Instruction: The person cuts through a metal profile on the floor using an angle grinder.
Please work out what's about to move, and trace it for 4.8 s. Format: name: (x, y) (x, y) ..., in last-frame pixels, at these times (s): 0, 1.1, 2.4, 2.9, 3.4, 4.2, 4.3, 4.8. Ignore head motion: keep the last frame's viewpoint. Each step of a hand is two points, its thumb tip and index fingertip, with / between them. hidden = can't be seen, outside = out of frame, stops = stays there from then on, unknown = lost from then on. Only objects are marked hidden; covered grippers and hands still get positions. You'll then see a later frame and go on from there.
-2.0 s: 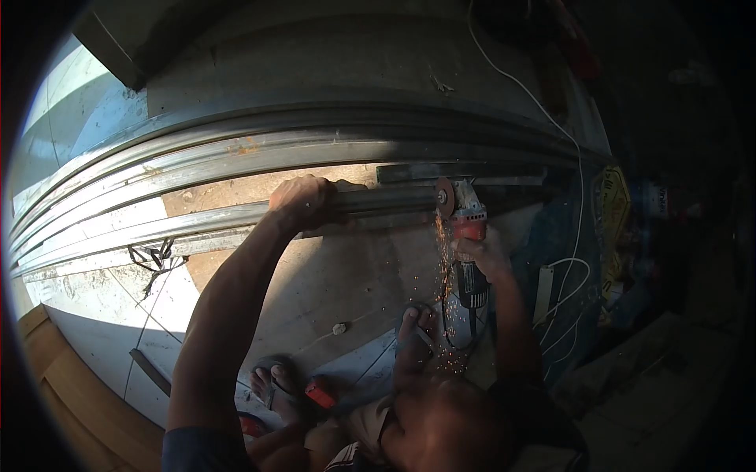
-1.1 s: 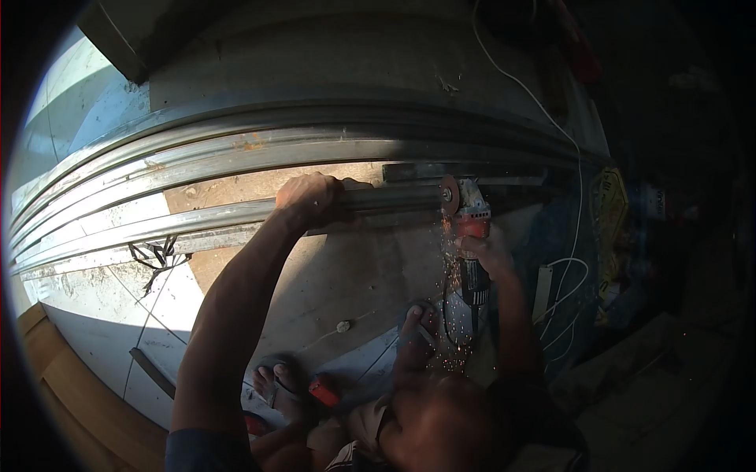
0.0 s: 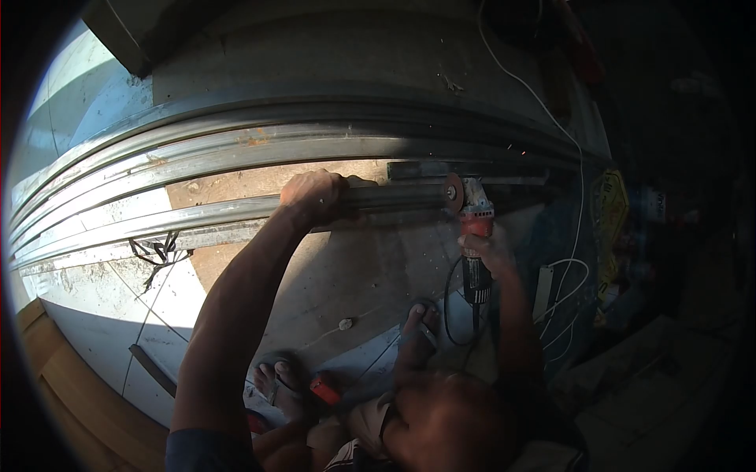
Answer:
red angle grinder: (476, 231) (506, 264) (535, 288) (535, 282) (533, 289) (533, 283) stops
long steel profile: (307, 202) (332, 190) (396, 193) (359, 206) (378, 197) (399, 199) (388, 200) (388, 200)
short steel profile: (467, 169) (467, 169) (467, 169) (467, 169) (467, 169) (467, 169) (453, 159) (455, 156)
left hand: (357, 217)/(340, 196) (377, 200)/(337, 207) (406, 219)/(419, 177) (393, 223)/(386, 189) (401, 223)/(404, 184) (431, 177)/(415, 157) (408, 176)/(408, 164) (389, 181)/(388, 163)
right hand: (463, 239)/(467, 228) (498, 272)/(498, 258) (533, 290)/(532, 279) (531, 286)/(527, 273) (531, 294)/(530, 277) (531, 287)/(526, 270) stops

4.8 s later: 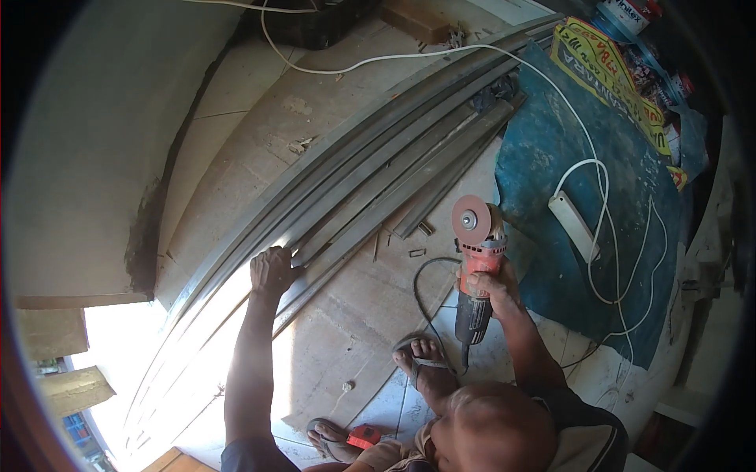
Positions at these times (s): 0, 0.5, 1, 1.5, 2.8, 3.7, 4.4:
long steel profile: (297, 289) (305, 282) (324, 272) (344, 259) (314, 273) (273, 319) (290, 311)
short steel profile: (384, 177) (389, 181) (412, 182) (420, 172) (411, 179) (398, 186) (398, 186)
steel profile with black strap: (252, 358) (252, 358) (252, 358) (252, 358) (252, 358) (252, 358) (245, 390)
left hand: (300, 271)/(289, 259) (335, 276)/(316, 254) (349, 264)/(327, 251) (366, 257)/(352, 241) (345, 277)/(330, 257) (311, 332)/(293, 320) (261, 389)/(238, 373)
right hand: (474, 277)/(469, 254) (474, 276)/(468, 252) (469, 277)/(468, 257) (471, 279)/(465, 256) (468, 278)/(467, 258) (398, 359)/(408, 341) (416, 355)/(432, 340)

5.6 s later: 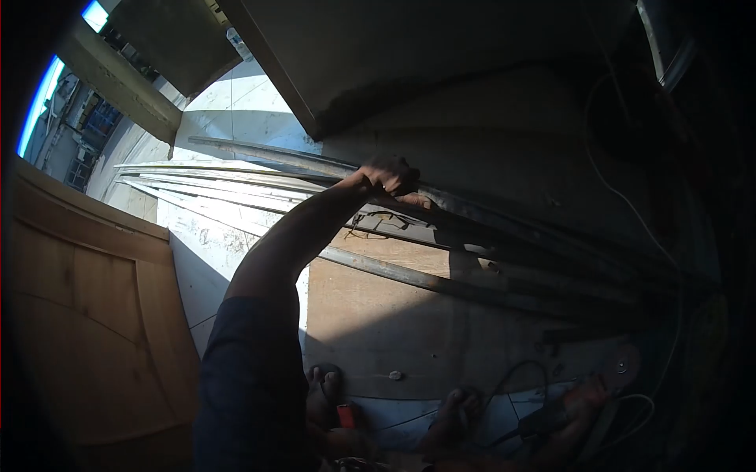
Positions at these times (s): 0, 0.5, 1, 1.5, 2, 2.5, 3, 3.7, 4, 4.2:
red angle grinder: (584, 395) (589, 381) (587, 374) (586, 370) (586, 378) (592, 387) stops
long steel profile: (419, 280) (419, 280) (419, 280) (446, 280) (477, 280) (491, 281) (486, 279) (488, 281) stops
steel profile with black strap: (396, 184) (432, 171) (472, 173) (632, 266) stops
left hand: (419, 199)/(408, 181) (454, 192)/(442, 168) (480, 183)/(468, 170) (473, 307)/(489, 283) (503, 316)/(515, 293) (521, 319)/(535, 296) (514, 315)/(529, 295) (519, 316)/(533, 299) stops
right hand: (444, 417)/(450, 398) (565, 396)/(565, 374) (585, 379)/(591, 360) (583, 375)/(581, 358) (582, 376)/(585, 362) (586, 387)/(590, 376) (586, 387)/(588, 377) stops

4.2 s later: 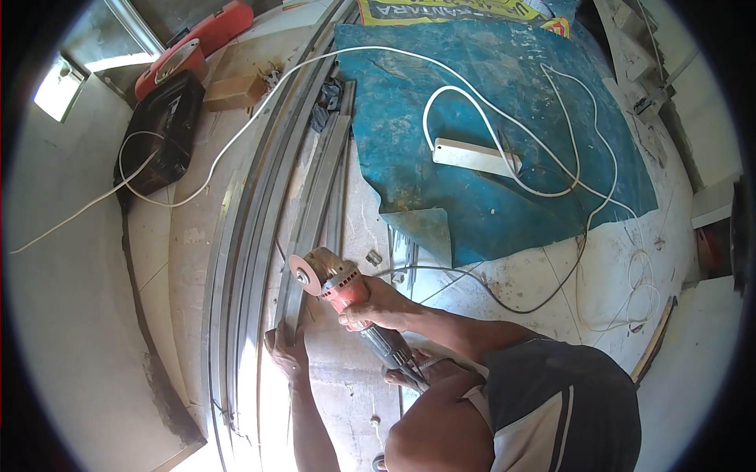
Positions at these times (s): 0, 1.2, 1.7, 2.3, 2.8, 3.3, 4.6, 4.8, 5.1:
red angle grinder: (351, 297) (350, 300) (351, 299) (350, 301) (348, 302) (348, 302) (331, 344) stops
long steel profile: (286, 336) (283, 342) (283, 341) (283, 340) (283, 339) (284, 339) (291, 383) stops
left hand: (301, 331)/(283, 321) (301, 341)/(281, 330) (299, 341)/(281, 330) (298, 341)/(279, 328) (299, 341)/(279, 328) (297, 340)/(279, 329) (281, 388)/(268, 374) stops
right hand: (342, 321)/(340, 304) (342, 322)/(341, 307) (342, 322)/(340, 307) (342, 324)/(341, 310) (341, 326)/(339, 310) (341, 325)/(338, 311) (337, 363)/(332, 345) unknown

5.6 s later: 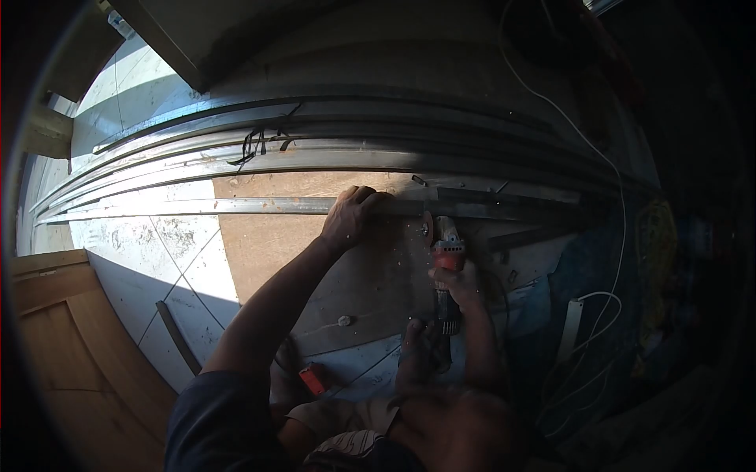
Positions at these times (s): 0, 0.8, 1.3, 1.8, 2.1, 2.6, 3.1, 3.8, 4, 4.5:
red angle grinder: (448, 261) (447, 264) (457, 251) (495, 270) (494, 279) (500, 289) (511, 299) (518, 284) stops
long steel profile: (343, 206) (345, 206) (341, 205) (347, 185) (364, 195) (369, 220) (386, 233) (411, 224) (410, 223) (414, 216)
left hand: (375, 215)/(386, 195) (379, 214)/(388, 195) (375, 212)/(387, 193) (376, 197)/(375, 198) (385, 207)/(376, 198) (388, 241)/(391, 214) (433, 238)/(403, 228) (441, 240)/(436, 217) (442, 240)/(435, 217) (447, 237)/(437, 218)
right hand: (433, 271)/(439, 257) (432, 276)/(439, 263) (443, 262)/(447, 247) (484, 280)/(484, 259) (482, 290)/(482, 267) (489, 300)/(488, 281) (500, 307)/(503, 293) (508, 292)/(511, 277) (505, 285)/(507, 269) (510, 284)/(513, 271)

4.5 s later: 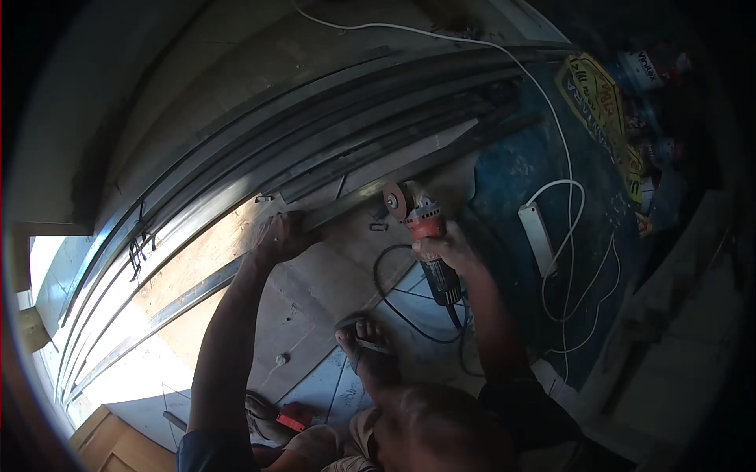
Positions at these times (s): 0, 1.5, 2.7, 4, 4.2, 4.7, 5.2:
red angle grinder: (428, 232) (404, 232) (403, 232) (404, 238) (405, 235) (402, 236) (399, 233)
long steel profile: (281, 236) (277, 244) (274, 249) (281, 245) (280, 245) (277, 250) (276, 251)
right hand: (416, 246)/(417, 227) (390, 248)/(392, 230) (393, 248)/(393, 232) (392, 254)/(396, 237) (394, 250)/(404, 228) (389, 254)/(394, 238) (389, 251)/(388, 233)

